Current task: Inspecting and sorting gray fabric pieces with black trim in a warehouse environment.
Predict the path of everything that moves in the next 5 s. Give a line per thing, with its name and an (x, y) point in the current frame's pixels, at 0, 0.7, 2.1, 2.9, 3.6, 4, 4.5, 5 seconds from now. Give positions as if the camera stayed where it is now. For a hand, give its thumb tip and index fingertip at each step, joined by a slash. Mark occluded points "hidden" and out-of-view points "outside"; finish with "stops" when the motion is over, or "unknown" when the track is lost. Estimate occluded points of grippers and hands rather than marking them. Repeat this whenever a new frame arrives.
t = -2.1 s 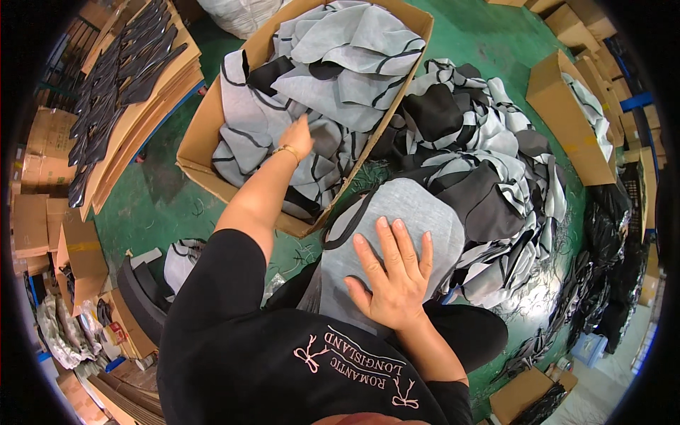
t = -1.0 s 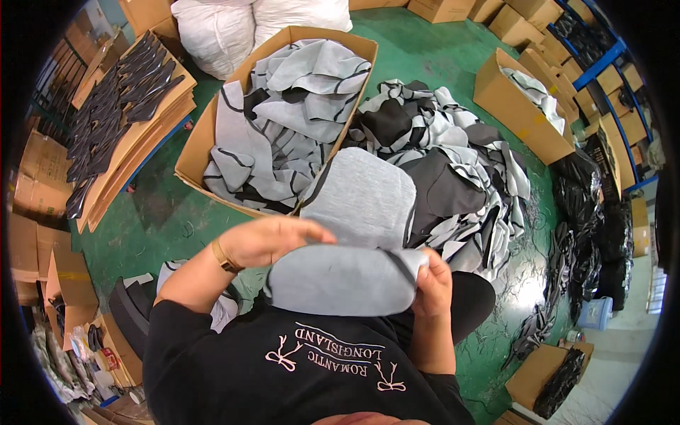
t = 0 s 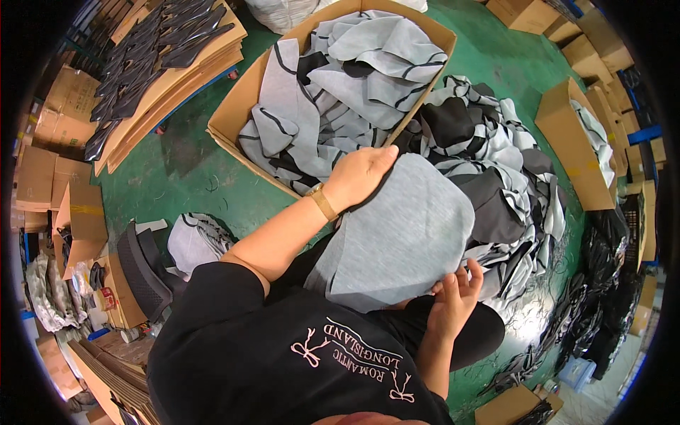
gray fabric piece with black trim: hidden hidden (362, 325) (395, 219) (397, 232) (402, 228) (407, 216) (407, 216)
left hand: (392, 151)/(386, 165) (303, 136)/(299, 131) (319, 269)/(348, 308) (386, 145)/(386, 143) (349, 288)/(337, 263) (330, 303)/(320, 308) (348, 96)/(338, 72) (330, 107)/(333, 109)
right hand: (450, 273)/(468, 260) (411, 298)/(414, 289) (431, 366)/(434, 353) (465, 215)/(462, 207) (455, 234)/(478, 217) (355, 252)/(373, 209) (345, 275)/(354, 238) (346, 270)/(353, 235)

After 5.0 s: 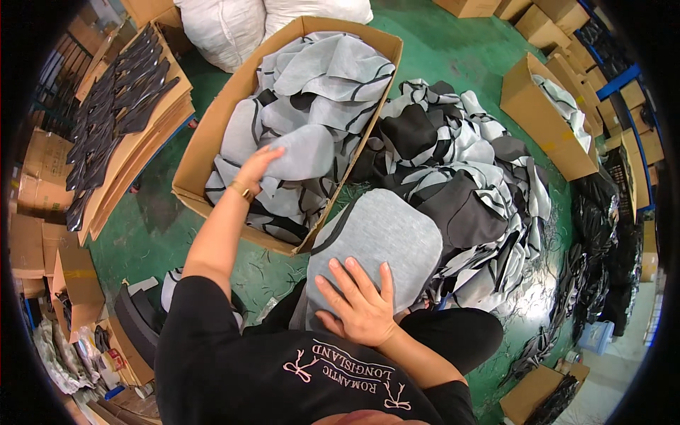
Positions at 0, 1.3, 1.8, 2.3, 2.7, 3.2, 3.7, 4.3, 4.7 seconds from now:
gray fabric piece with black trim: (301, 153) (365, 424) (387, 253) (369, 277) (371, 271) (371, 271) (371, 271) (371, 271) hidden
gray fabric piece with black trim: hidden hidden hidden hidden hidden (230, 194) (289, 409) (371, 370) (378, 251)
left hand: (283, 150)/(288, 149) (324, 411)/(346, 396) (354, 168)/(354, 178) (343, 209)/(349, 204) (290, 179)/(293, 164) (222, 189)/(214, 183) (241, 390)/(309, 354) (281, 349)/(308, 334) (357, 170)/(358, 168)
right hand: (323, 314)/(322, 281) (417, 404)/(433, 388) (451, 209)/(440, 206) (456, 244)/(457, 232) (345, 284)/(356, 246) (331, 279)/(337, 246) (320, 411)/(329, 393) (469, 325)/(461, 318) (448, 222)/(439, 216)

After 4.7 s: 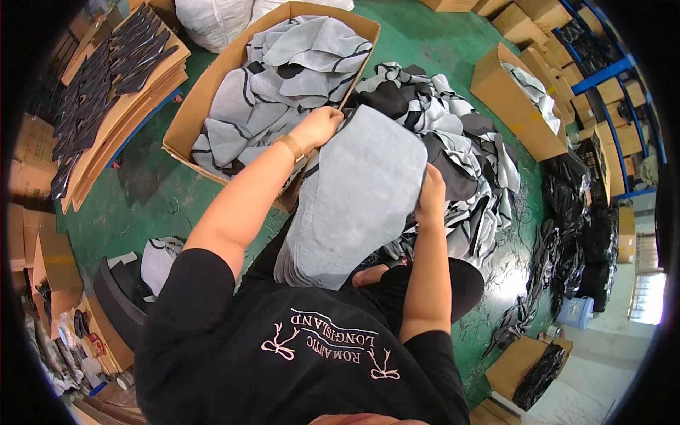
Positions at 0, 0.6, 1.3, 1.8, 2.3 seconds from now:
gray fabric piece with black trim: hidden hidden (245, 132) (278, 273) (295, 307)
left hand: (342, 119)/(342, 121) (298, 153)/(303, 146) (246, 142)/(268, 104) (258, 332)/(308, 258) (231, 291)/(232, 255)
right hand: (423, 170)/(414, 166) (346, 206)/(354, 174) (324, 191)/(332, 151) (321, 260)/(309, 233) (399, 346)/(334, 292)

